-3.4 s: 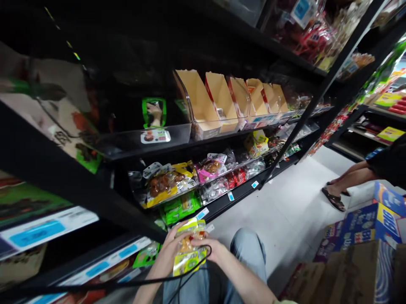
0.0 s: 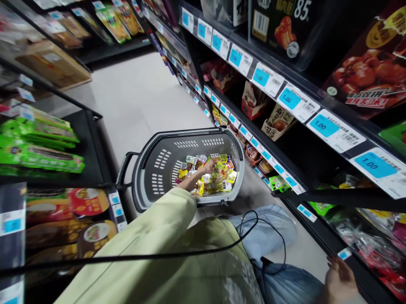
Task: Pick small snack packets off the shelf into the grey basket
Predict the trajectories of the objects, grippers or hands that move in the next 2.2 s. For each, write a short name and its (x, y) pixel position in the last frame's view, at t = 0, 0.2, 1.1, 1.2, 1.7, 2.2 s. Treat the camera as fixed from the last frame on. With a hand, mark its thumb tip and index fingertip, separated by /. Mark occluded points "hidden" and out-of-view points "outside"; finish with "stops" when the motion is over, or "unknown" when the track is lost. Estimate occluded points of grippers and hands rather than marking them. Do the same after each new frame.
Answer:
lime-yellow snack packets: hidden (215, 163) (288, 200) (289, 203) (283, 208) (282, 234)
right hand: (334, 257)/(334, 255) (331, 254)/(330, 252) (306, 222)/(303, 219) (310, 226)/(308, 223) (364, 265)/(356, 258) (301, 230)/(298, 227)

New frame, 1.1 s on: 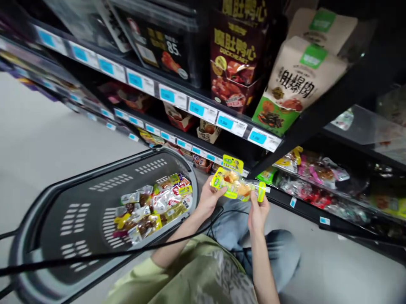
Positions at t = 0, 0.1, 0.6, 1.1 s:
lime-yellow snack packets: (236, 183) (238, 185) (236, 192) (242, 211)
left hand: (229, 188)/(221, 178) (233, 193)/(225, 180) (232, 198)/(233, 184) (239, 218)/(241, 205)
right hand: (252, 192)/(252, 191) (256, 193)/(256, 193) (288, 198)/(286, 198) (251, 200)/(251, 200)

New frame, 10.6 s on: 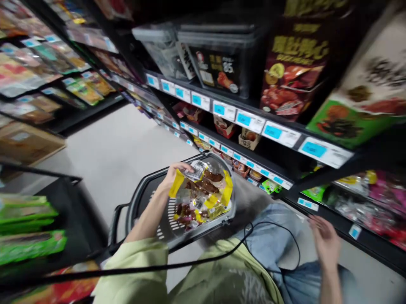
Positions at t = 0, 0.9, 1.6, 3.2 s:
yellow-edged clear packets of brown meat: (203, 187) (367, 232) (365, 164) hidden
left hand: (190, 176)/(189, 173) (353, 213)/(343, 202) (393, 168)/(386, 152) (190, 190)/(189, 190)

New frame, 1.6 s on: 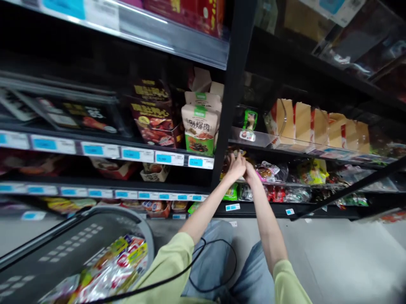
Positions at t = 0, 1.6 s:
left hand: (243, 159)/(240, 152) (44, 292)/(44, 292)
right hand: (240, 153)/(237, 156) (228, 217)/(231, 217)

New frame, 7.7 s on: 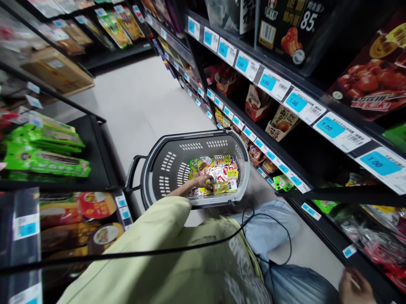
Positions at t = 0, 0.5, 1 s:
small yellow-brown snack packet: (210, 182) (211, 175) (234, 163)
left hand: (214, 186)/(212, 181) (211, 175)/(207, 175) (225, 164)/(226, 163)
right hand: (348, 264)/(344, 266) (325, 255)/(327, 255) (295, 223)/(308, 213)

